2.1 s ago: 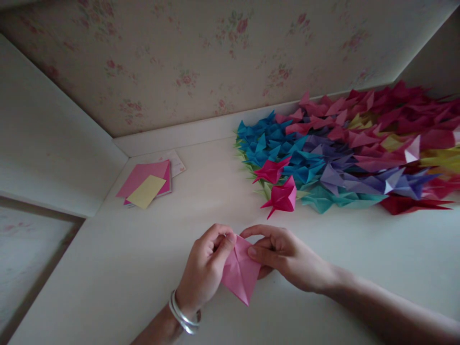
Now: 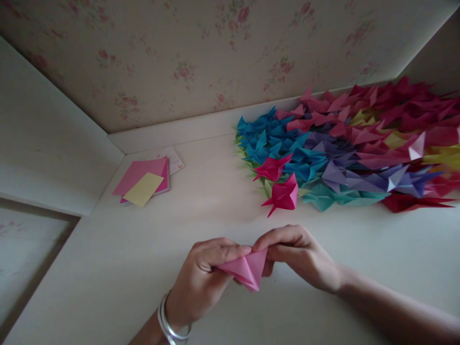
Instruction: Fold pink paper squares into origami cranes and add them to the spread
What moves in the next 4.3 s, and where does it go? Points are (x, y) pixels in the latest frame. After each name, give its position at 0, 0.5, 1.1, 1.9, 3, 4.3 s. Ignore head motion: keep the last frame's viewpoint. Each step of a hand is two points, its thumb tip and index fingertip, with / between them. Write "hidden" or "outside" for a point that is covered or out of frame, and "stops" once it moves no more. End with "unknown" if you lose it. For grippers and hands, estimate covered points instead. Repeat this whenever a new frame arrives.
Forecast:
folded pink origami paper: (247, 267) (252, 262) (249, 249) (251, 242) (256, 238) (256, 236)
left hand: (241, 264)/(259, 253) (234, 261)/(251, 261) (238, 260)/(253, 242) (245, 250)/(250, 252) (242, 252)/(248, 239) (251, 254)/(263, 228)
right hand: (261, 251)/(254, 252) (269, 244)/(263, 248) (253, 255)/(251, 229) (250, 250)/(251, 229) (252, 244)/(255, 229) (254, 246)/(252, 247)

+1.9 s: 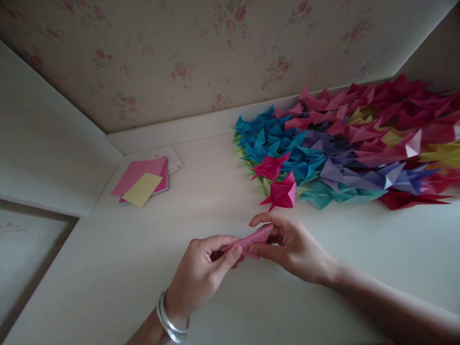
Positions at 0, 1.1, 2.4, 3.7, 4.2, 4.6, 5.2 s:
folded pink origami paper: (249, 241) (254, 237) (254, 235) (247, 240) (254, 223) (255, 205) (261, 213)
left hand: (244, 249)/(248, 251) (241, 251)/(247, 238) (249, 253)/(261, 227) (242, 247)/(250, 223) (252, 235)/(256, 210) (249, 216)/(251, 191) (255, 226)/(254, 198)
right hand: (249, 249)/(249, 228) (251, 242)/(254, 228) (252, 244)/(250, 245) (252, 240)/(242, 238) (261, 228)/(251, 220) (263, 208)/(250, 194) (270, 214)/(252, 202)

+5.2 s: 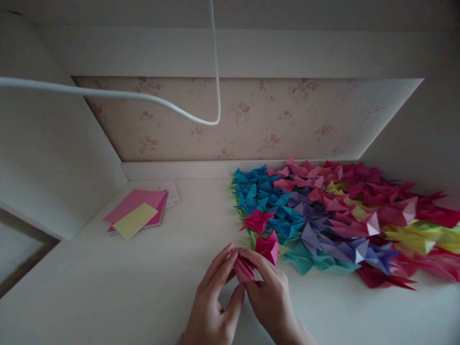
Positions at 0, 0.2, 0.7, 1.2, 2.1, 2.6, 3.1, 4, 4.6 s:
folded pink origami paper: (244, 269) (249, 272) (242, 278) (237, 278) (238, 255) (241, 265) (234, 268) (234, 272) (230, 273)
left hand: (237, 283)/(239, 252) (241, 285)/(241, 253) (232, 263)/(236, 249) (231, 264)/(229, 252) (232, 268)/(233, 248) (236, 276)/(238, 260) (224, 262)/(232, 262) (228, 260)/(231, 247) (229, 261)/(231, 250)
right hand: (252, 272)/(236, 255) (254, 276)/(237, 258) (241, 269)/(233, 268) (245, 273)/(231, 269) (249, 254)/(248, 248) (251, 259)/(246, 253) (245, 270)/(239, 270) (240, 263)/(238, 264) (235, 266)/(230, 271)

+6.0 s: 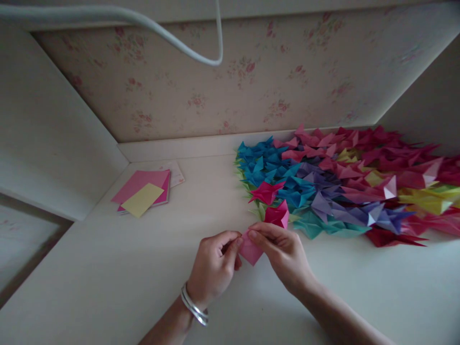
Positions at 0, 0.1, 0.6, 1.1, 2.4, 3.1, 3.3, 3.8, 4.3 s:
folded pink origami paper: (250, 247) (250, 248) (257, 241) (242, 234) (245, 243) (247, 229) (243, 230) (242, 246) (239, 243)
left hand: (244, 238)/(246, 252) (244, 238)/(247, 250) (248, 254)/(261, 237) (237, 232)/(242, 228) (233, 236)/(235, 236) (241, 236)/(244, 235) (237, 232)/(243, 233) (244, 236)/(245, 250) (236, 231)/(238, 249)
right hand: (249, 232)/(245, 237) (249, 232)/(246, 236) (254, 223)/(252, 221) (252, 231)/(241, 240) (259, 239)/(256, 236) (255, 228)/(251, 238) (251, 231)/(250, 241) (244, 239)/(245, 252) (243, 239)/(239, 249)

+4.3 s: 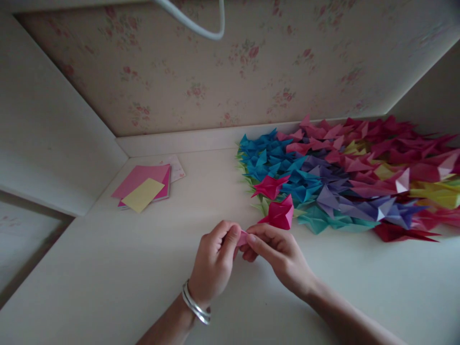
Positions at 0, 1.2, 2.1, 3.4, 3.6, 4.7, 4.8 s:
folded pink origami paper: (242, 239) (249, 233) (245, 223) (245, 229) (245, 233) stops
left hand: (240, 226)/(242, 245) (244, 233)/(246, 253) (235, 224)/(241, 221) (237, 232)/(244, 227) (238, 231)/(244, 226) (236, 224)/(238, 229) (230, 222)/(233, 226)
right hand: (247, 235)/(243, 245) (249, 236)/(248, 242) (262, 226)/(256, 219) (254, 233)/(250, 230) (255, 232)/(249, 232) stops

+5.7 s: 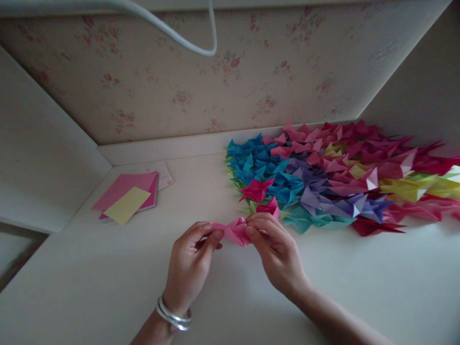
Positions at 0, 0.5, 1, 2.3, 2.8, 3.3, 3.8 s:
folded pink origami paper: (235, 231) (238, 231) (235, 233) (230, 221) stops
left hand: (223, 232)/(226, 234) (228, 232)/(230, 235) (227, 232)/(230, 233) (210, 222)/(210, 225) (214, 224)/(214, 224) (210, 224)/(210, 224) (210, 226)/(213, 228)
right hand: (249, 228)/(245, 234) (252, 225)/(248, 230) (244, 231)/(239, 232) (259, 218)/(259, 217) (254, 221)/(258, 212) (246, 229)/(241, 234) (249, 226)/(244, 236)

